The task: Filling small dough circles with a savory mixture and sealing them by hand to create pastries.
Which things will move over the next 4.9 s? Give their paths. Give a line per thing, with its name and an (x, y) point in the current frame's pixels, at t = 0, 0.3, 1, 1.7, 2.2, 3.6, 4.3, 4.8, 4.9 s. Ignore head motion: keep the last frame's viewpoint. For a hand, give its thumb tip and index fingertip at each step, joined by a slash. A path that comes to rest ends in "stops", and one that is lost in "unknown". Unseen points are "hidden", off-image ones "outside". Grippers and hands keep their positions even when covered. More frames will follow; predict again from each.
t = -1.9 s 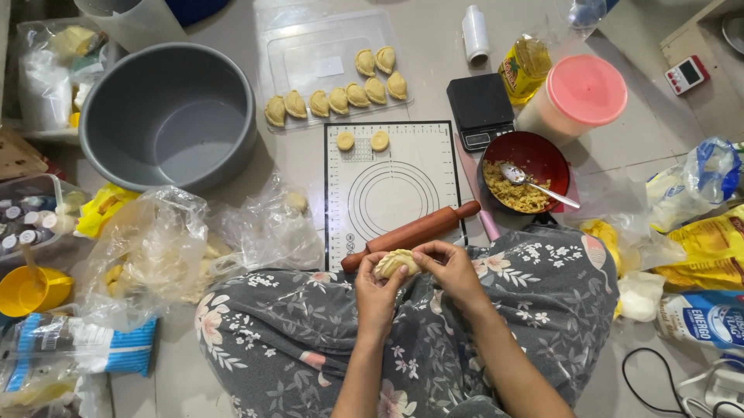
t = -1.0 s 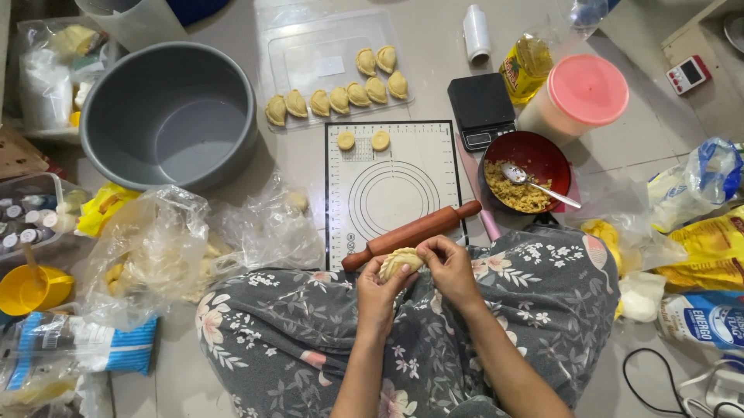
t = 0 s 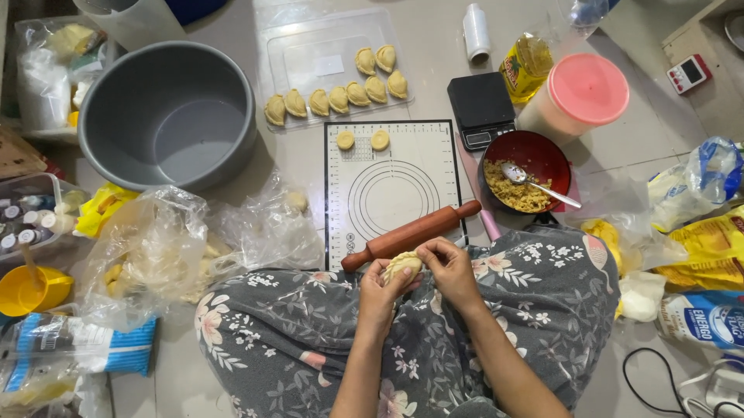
left hand: (410, 268)/(401, 263) (410, 268)/(401, 262) (410, 268)/(402, 257) (405, 266)/(397, 255) (407, 270)/(399, 257) (412, 276)/(404, 261) (406, 270)/(396, 256) (403, 266)/(382, 246) (403, 266)/(383, 247)
right hand: (417, 249)/(415, 257) (416, 252)/(415, 257) (416, 254)/(414, 261) (419, 250)/(411, 255) (411, 264)/(412, 259) (407, 269)/(408, 258) stops

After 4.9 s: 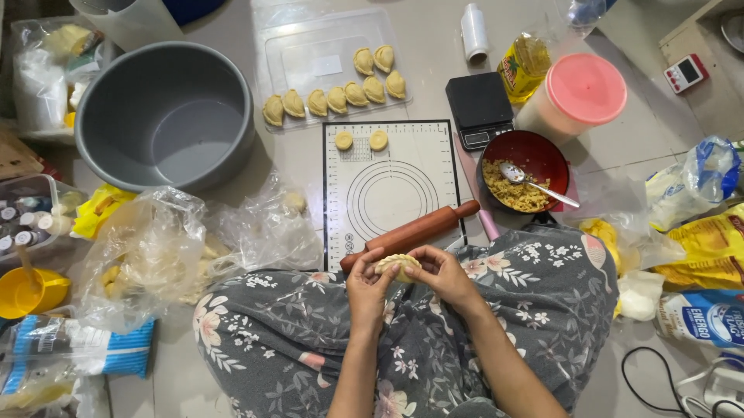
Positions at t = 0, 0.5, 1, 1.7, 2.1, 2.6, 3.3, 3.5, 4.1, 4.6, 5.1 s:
crimped half-moon pastry: (398, 265) (396, 262) (397, 259) (394, 261) (393, 260) (393, 260) (394, 259) (396, 260) (397, 265) (412, 202) (351, 53)
left hand: (401, 268)/(381, 248) (401, 263)/(389, 252) (405, 261)/(393, 250) (400, 263)/(390, 253) (401, 265)/(390, 252) (398, 263)/(390, 252) (406, 268)/(391, 252) (407, 269)/(393, 254) (401, 267)/(393, 257) (362, 195)/(346, 187) (357, 186)/(341, 169)
right hand: (403, 271)/(406, 258) (402, 270)/(406, 260) (401, 269)/(405, 254) (402, 265)/(404, 257) (401, 265)/(404, 258) (401, 265)/(404, 258) (403, 265)/(404, 259) (403, 263)/(404, 254) (401, 265)/(401, 255) (432, 212)/(425, 213) (378, 78)/(381, 72)

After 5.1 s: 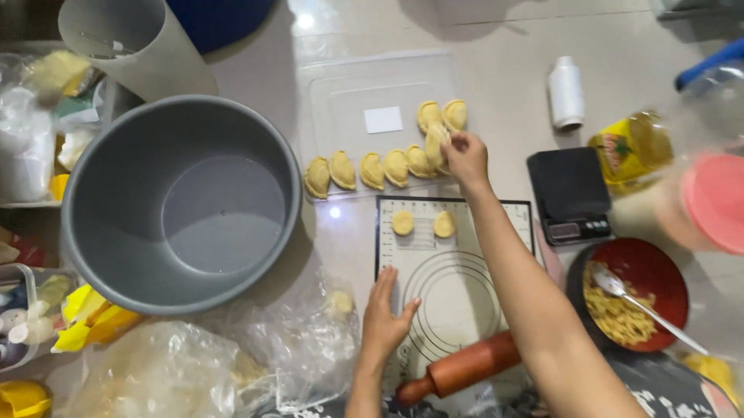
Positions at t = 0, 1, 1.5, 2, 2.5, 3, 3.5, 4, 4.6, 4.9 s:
crimped half-moon pastry: (437, 145) (417, 140) stops
wooden rolling pin: (473, 363) (473, 363) (466, 352) (439, 303) (434, 305) (463, 329) (459, 346) (458, 328) (446, 314) (456, 320)
small dough circle: (444, 225) (454, 275) (453, 333) (453, 333) (453, 333) (438, 310) (454, 302) stops
left hand: (418, 300)/(395, 269) (406, 307)/(395, 286) (439, 388)/(426, 349) (407, 269)/(369, 251) (392, 269)/(365, 256) (428, 331)/(404, 316) (423, 373)/(409, 339) (433, 306)/(390, 279) (418, 338)/(391, 315) (421, 343)/(395, 317)
right hand: (446, 148)/(450, 139) (447, 276)/(452, 261) (487, 369)/(474, 333) (434, 262)/(449, 235) (431, 260)/(450, 235) (438, 298)/(435, 278) (481, 339)/(484, 311) (465, 289)/(479, 268) (463, 288)/(474, 269) (439, 169)/(447, 156)

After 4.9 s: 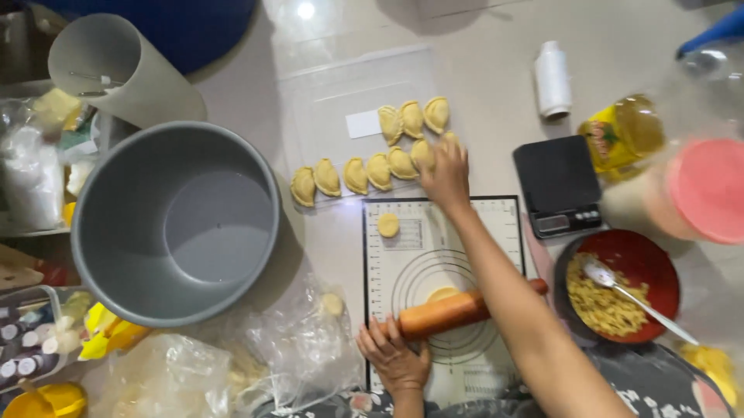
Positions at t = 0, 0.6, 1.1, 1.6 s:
right hand: (422, 162)/(430, 148) (381, 130)/(387, 124) (431, 156)/(440, 157) (407, 166)/(418, 162)

